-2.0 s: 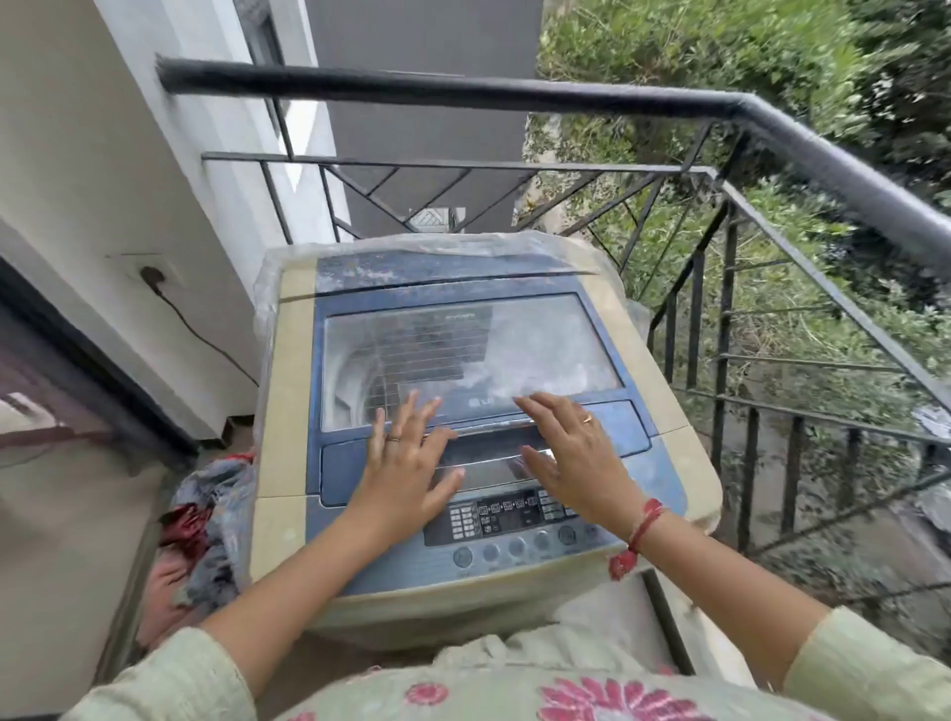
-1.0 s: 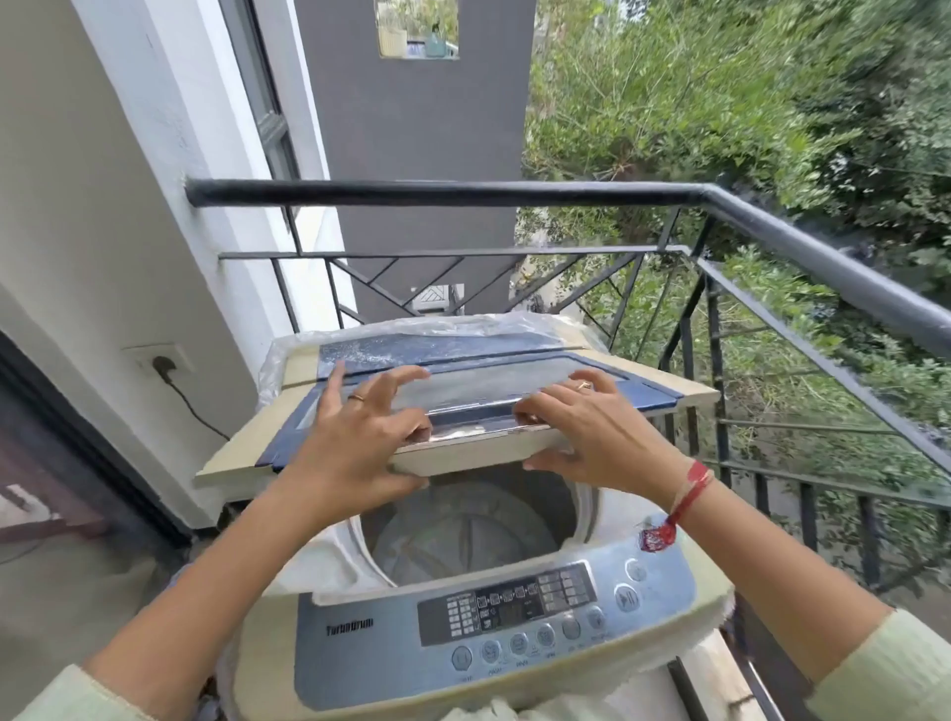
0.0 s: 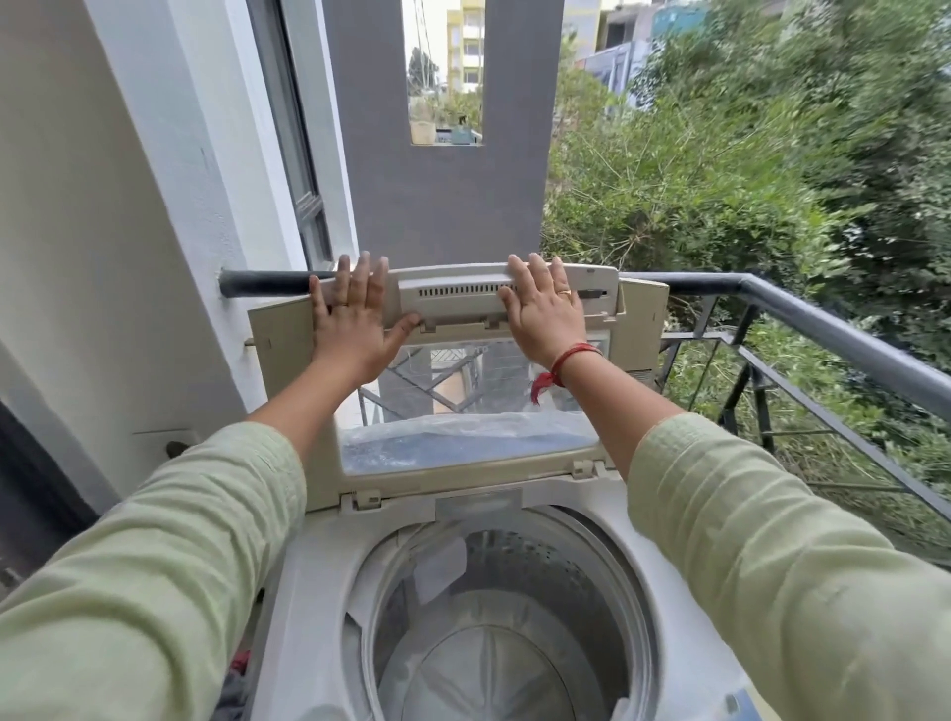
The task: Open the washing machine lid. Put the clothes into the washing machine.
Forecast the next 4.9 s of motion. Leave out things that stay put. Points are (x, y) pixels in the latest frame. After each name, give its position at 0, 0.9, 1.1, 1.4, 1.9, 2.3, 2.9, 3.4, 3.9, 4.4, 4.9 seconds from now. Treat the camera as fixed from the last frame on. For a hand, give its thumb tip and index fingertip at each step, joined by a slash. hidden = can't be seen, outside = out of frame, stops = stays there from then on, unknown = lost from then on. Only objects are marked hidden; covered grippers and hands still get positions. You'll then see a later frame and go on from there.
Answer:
washing machine lid with window: (464, 379) (466, 376) (469, 376) (478, 395) stops
blue-grey garment: outside outside outside outside outside outside outside outside outside (105, 706) (14, 702)
left hand: (415, 314)/(378, 258) (429, 394)/(410, 314) (434, 390)/(407, 312) (435, 382)/(400, 309) (316, 631)/(260, 578) outside outside outside outside (77, 698)/(89, 693) (33, 604)/(37, 619)
right hand: (508, 288)/(514, 261) (537, 324)/(551, 270) (529, 330)/(549, 274) (521, 340)/(536, 291) (472, 572)/(466, 524) (294, 663)/(284, 608) (99, 718)/(125, 678) outside outside (193, 621)/(199, 617) (66, 701)/(112, 607)

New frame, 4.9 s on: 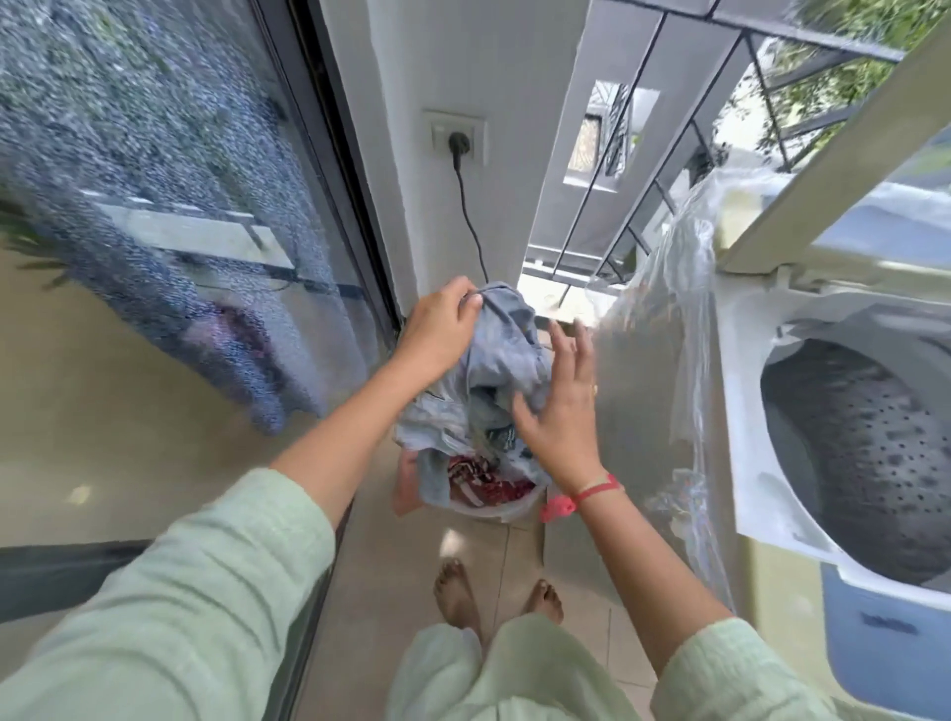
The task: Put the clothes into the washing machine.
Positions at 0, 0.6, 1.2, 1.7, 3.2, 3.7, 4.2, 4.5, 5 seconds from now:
blue-grey garment: (483, 379) (557, 220) (620, 348) (468, 340) outside outside outside (889, 462) outside
left hand: (477, 296)/(472, 309) (512, 218)/(502, 182) (533, 185)/(530, 192) (525, 67)/(505, 74) (948, 286)/outside outside (867, 353)/(847, 337) (728, 443)/(726, 400) outside
right hand: (514, 389)/(551, 321) (702, 48)/(678, 29) (682, 228)/(698, 192) (476, 364)/(535, 287) outside outside outside outside/(941, 465) outside

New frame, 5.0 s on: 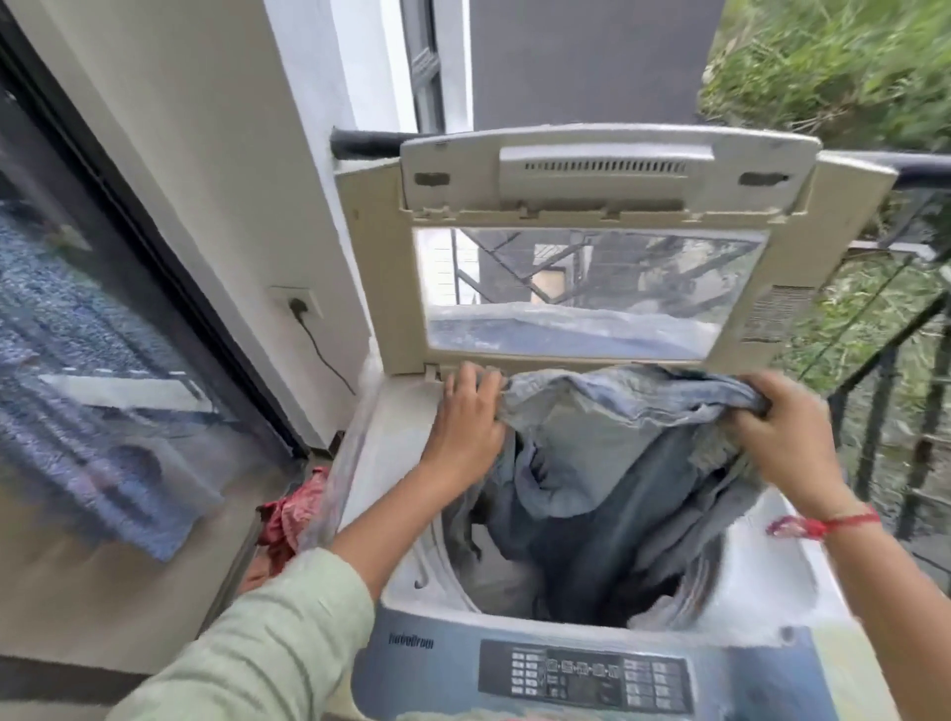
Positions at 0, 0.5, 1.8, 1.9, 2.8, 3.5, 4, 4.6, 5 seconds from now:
blue-grey garment: (609, 476) (580, 463) (512, 557) (512, 557) hidden hidden hidden hidden hidden
red leaf-patterned curtain: (294, 517) (294, 517) (294, 517) (294, 517) (294, 517) (318, 518) (259, 486) (135, 464) (150, 440)
left hand: (484, 411)/(498, 387) (482, 360)/(499, 342) (388, 423)/(389, 401) (315, 437)/(319, 413) (214, 562)/(220, 548) (281, 519)/(277, 514) (248, 460)/(237, 457) (132, 374)/(123, 368) (157, 373)/(163, 357)
right hand: (735, 411)/(723, 384) (681, 414)/(664, 399) (542, 457)/(531, 443) (486, 449)/(476, 440) (287, 541)/(308, 516) (358, 526)/(355, 516) (293, 486)/(309, 450) (169, 403)/(179, 394) (163, 302)/(168, 305)

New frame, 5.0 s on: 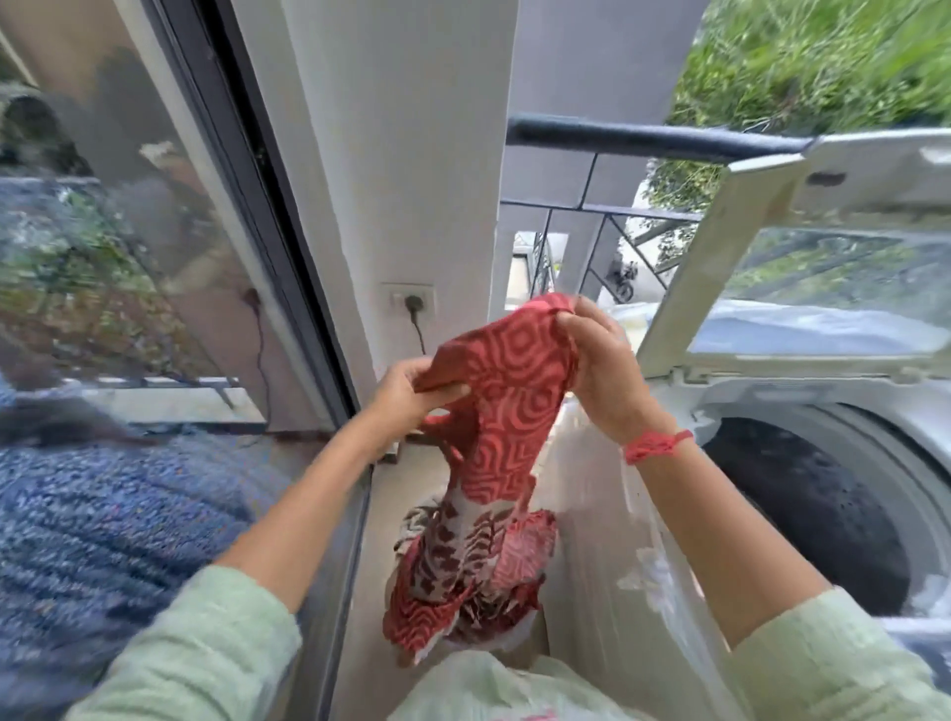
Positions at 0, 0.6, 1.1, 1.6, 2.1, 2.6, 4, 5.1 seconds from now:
red leaf-patterned curtain: (487, 476) (500, 474) (554, 464) (551, 449) (549, 441) (573, 422) (593, 441) (810, 437)
left hand: (463, 397)/(463, 377) (500, 343)/(520, 321) (576, 418)/(558, 423) (637, 268)/(611, 299) (540, 428)/(535, 393) (634, 290)/(615, 309) (722, 248)/(741, 285) outside
right hand: (560, 318)/(554, 320) (554, 391)/(552, 365) (696, 249)/(720, 246) (599, 359)/(596, 322) (612, 280)/(619, 269) (681, 322)/(664, 311) (639, 317)/(683, 286) outside

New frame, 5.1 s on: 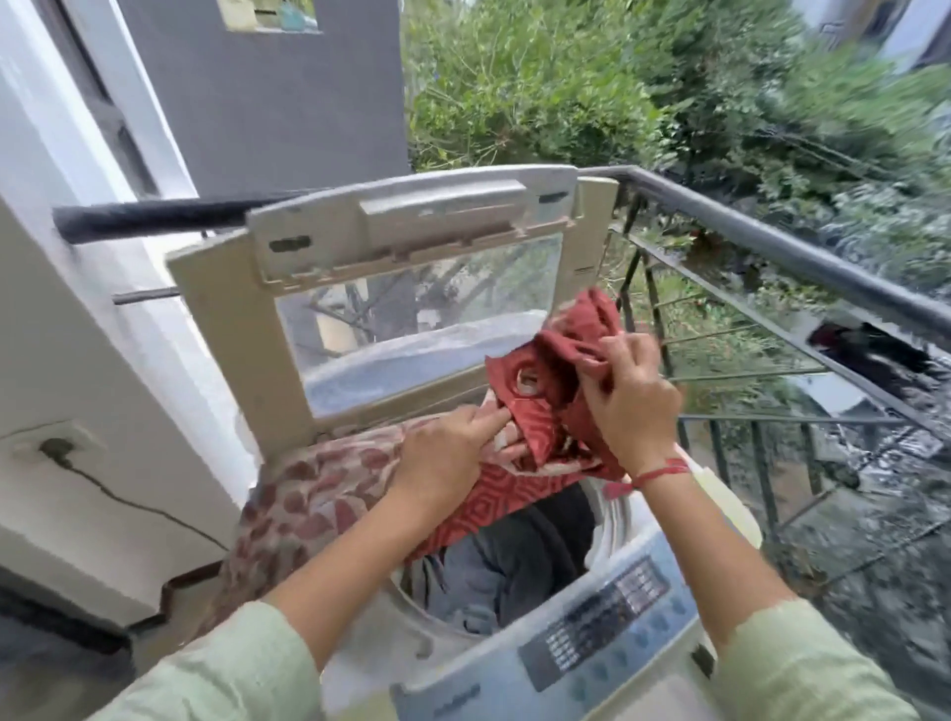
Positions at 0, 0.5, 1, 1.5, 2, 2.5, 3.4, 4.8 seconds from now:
red leaf-patterned curtain: (394, 483) (406, 544) (296, 566) (352, 479) (380, 557) (328, 606) (414, 527) (379, 499)
left hand: (480, 437)/(504, 414) (373, 516)/(369, 443) (291, 644)/(212, 588) (294, 519)/(283, 510) (459, 546)/(441, 494) outside/(226, 616) (505, 512)/(498, 489) (373, 514)/(357, 479)
right hand: (586, 362)/(603, 348) (483, 471)/(484, 419) (272, 577)/(261, 542) (450, 459)/(435, 445) (532, 529)/(522, 522) (276, 601)/(261, 549) (553, 468)/(539, 440) (488, 436)/(478, 424)

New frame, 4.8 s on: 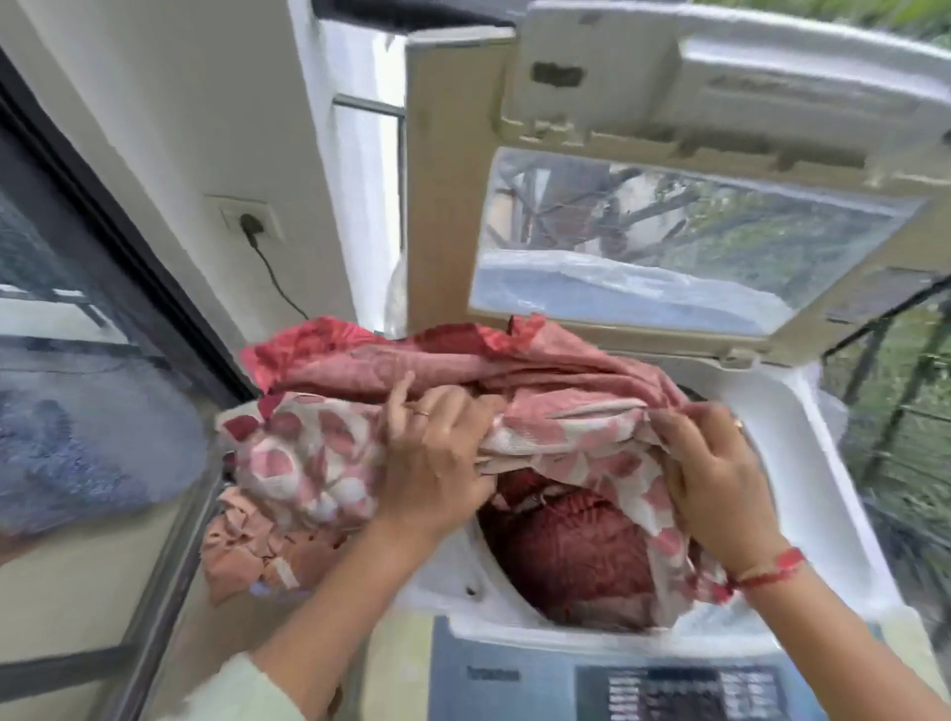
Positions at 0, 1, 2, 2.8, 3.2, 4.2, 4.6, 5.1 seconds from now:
red leaf-patterned curtain: (498, 424) (578, 524) (509, 466) stops
salmon-orange garment: (260, 550) (260, 550) (260, 550) (310, 511) (280, 494) (45, 201) (50, 308) outside
left hand: (492, 445)/(493, 402) (567, 491)/(553, 452) (99, 573)/(98, 553) (212, 585)/(233, 559) (212, 537)/(217, 534) outside/(102, 206) (43, 202)/(47, 203) outside/(29, 180)
right hand: (667, 436)/(658, 412) (646, 516)/(625, 489) (214, 520)/(221, 499) (300, 567)/(301, 563) (328, 491)/(320, 504) outside (59, 9)/(121, 56) outside/(22, 102)

